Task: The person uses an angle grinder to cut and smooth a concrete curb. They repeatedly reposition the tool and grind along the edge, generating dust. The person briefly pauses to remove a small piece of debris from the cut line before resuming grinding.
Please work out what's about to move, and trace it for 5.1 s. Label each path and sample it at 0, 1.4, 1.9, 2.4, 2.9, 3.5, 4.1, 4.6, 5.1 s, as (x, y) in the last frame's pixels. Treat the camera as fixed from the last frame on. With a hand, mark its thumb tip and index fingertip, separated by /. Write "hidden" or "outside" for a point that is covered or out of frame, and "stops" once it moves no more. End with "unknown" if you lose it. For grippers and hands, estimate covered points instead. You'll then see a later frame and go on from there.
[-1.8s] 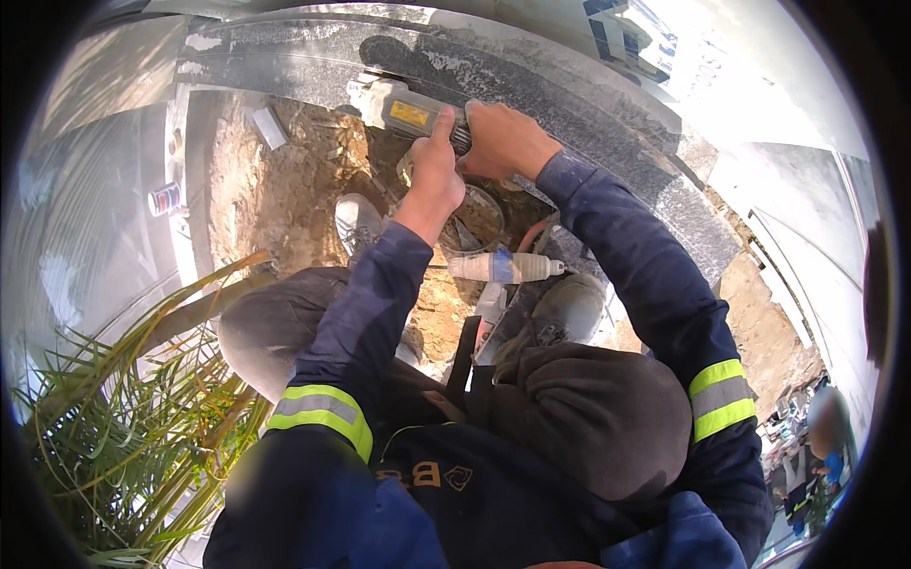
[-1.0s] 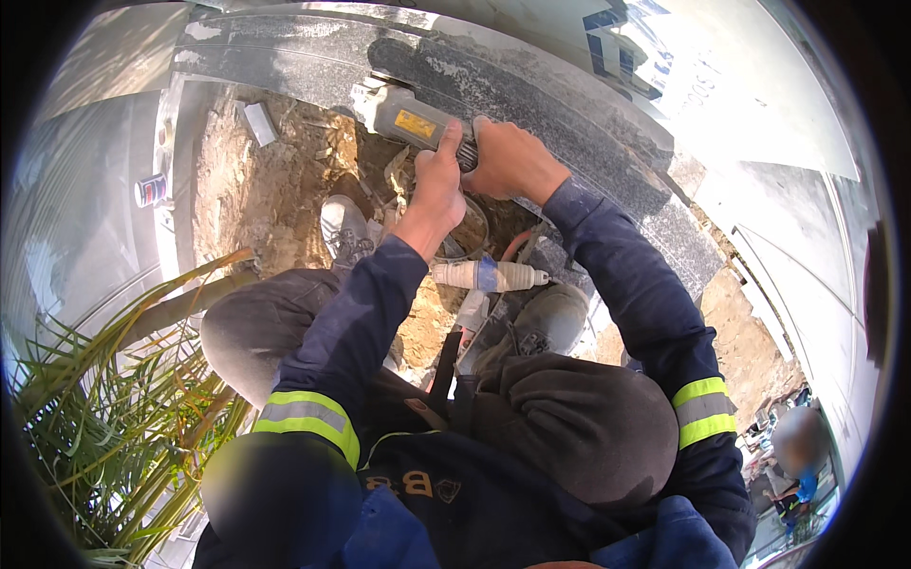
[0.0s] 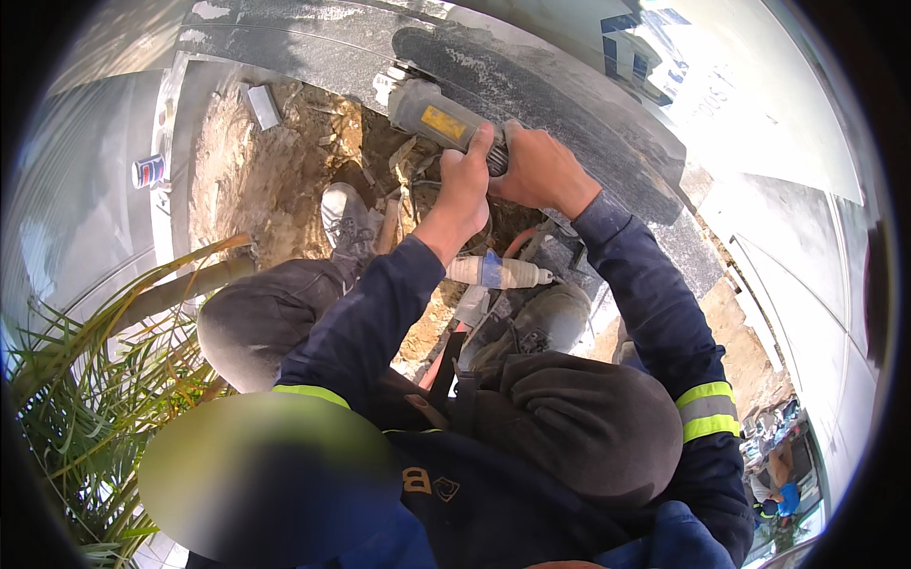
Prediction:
gray angle grinder with yellow label: (444, 121) (452, 122) (458, 127) (444, 117) (443, 117) (449, 122) (459, 126) (470, 137) (455, 122)
left hand: (482, 125)/(489, 136) (490, 129)/(498, 135) (498, 132)/(506, 142) (482, 120)/(490, 132) (481, 121)/(491, 130) (488, 128)/(497, 136) (497, 133)/(503, 140) (510, 141)/(519, 151) (494, 127)/(504, 138)
right hand: (492, 185)/(513, 147) (496, 188)/(520, 148) (503, 194)/(526, 153) (491, 182)/(513, 143) (492, 181)/(514, 141) (497, 185)/(520, 148) (504, 191)/(526, 154) (513, 201)/(537, 165) (501, 186)/(523, 150)

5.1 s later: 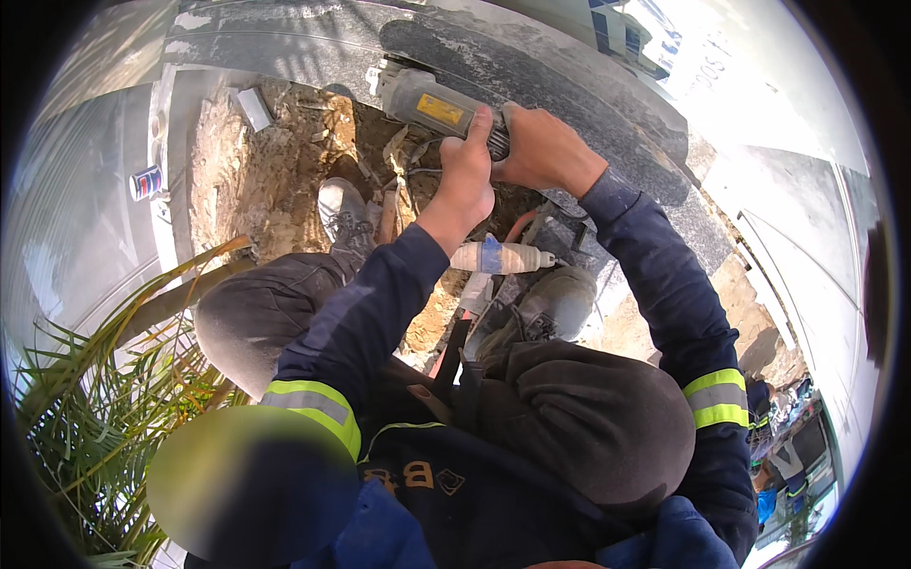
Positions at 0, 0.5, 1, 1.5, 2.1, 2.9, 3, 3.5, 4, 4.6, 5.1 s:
gray angle grinder with yellow label: (441, 107) (447, 110) (465, 123) (470, 126) (450, 117) (478, 138) (471, 134) (481, 134) (462, 122) (461, 121) (476, 128)
left hand: (481, 108)/(493, 119) (491, 113)/(495, 121) (510, 125)/(519, 139) (511, 128)/(510, 141) (490, 115)/(500, 125) (523, 140)/(523, 154) (508, 135)/(517, 148) (522, 136)/(521, 146) (502, 123)/(512, 136) (500, 120)/(510, 129) (517, 131)/(525, 146)
right hand: (494, 169)/(515, 130) (502, 170)/(522, 133) (518, 184)/(542, 149) (520, 187)/(544, 153) (505, 179)/(526, 140) (535, 205)/(554, 166) (526, 197)/(545, 159) (534, 199)/(553, 159) (519, 184)/(537, 146) (516, 182)/(535, 144) (529, 190)/(550, 153)

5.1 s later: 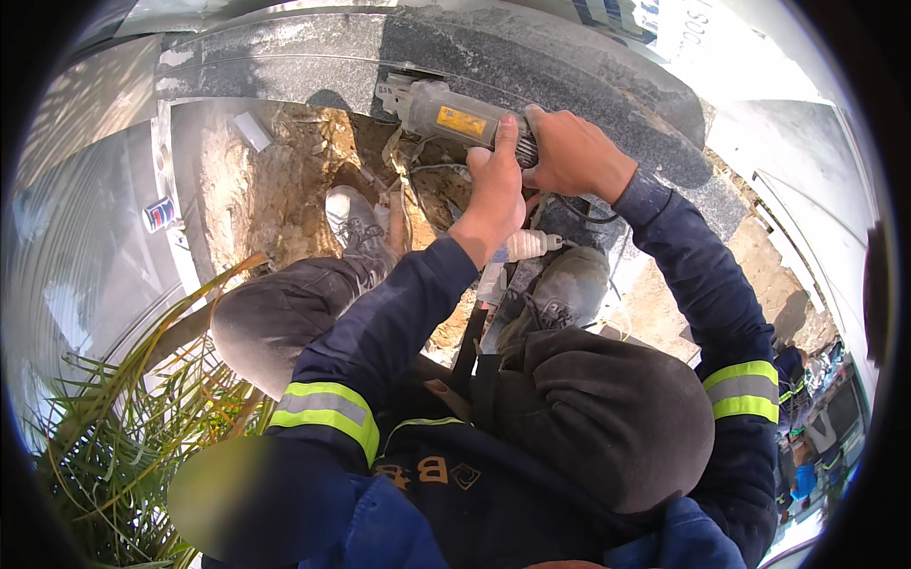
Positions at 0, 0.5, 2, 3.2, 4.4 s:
gray angle grinder with yellow label: (461, 119) (479, 132) (460, 119) (482, 132) (490, 134)
left hand: (500, 116)/(514, 130) (515, 129)/(531, 146) (497, 115)/(515, 120) (524, 127)/(527, 145) (534, 132)/(542, 152)
right hand: (523, 173)/(540, 133) (542, 187)/(558, 145) (524, 177)/(538, 137) (546, 191)/(560, 150) (553, 197)/(569, 153)

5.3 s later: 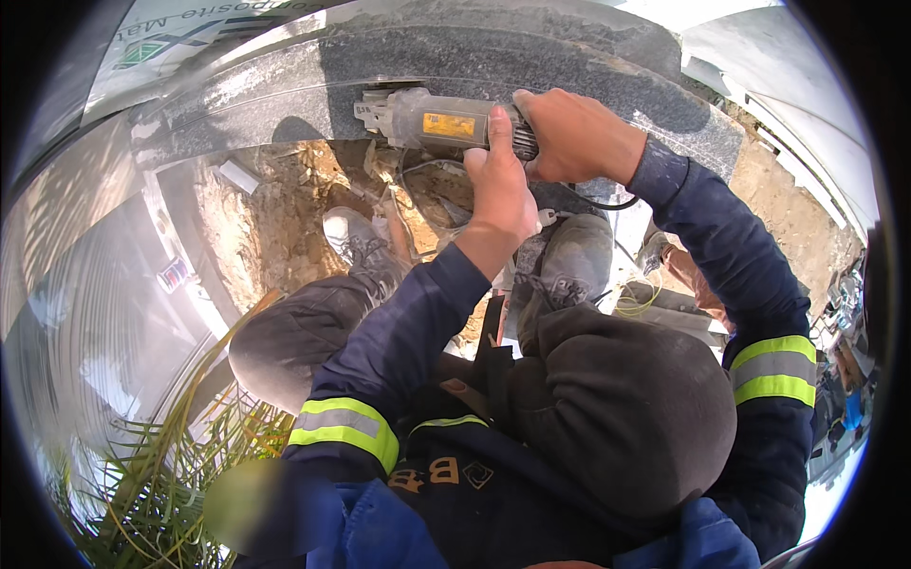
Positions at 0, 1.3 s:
gray angle grinder with yellow label: (448, 124) (467, 130)
left hand: (490, 109)/(505, 128) (511, 115)/(522, 135)
right hand: (529, 168)/(535, 120) (545, 175)/(553, 128)

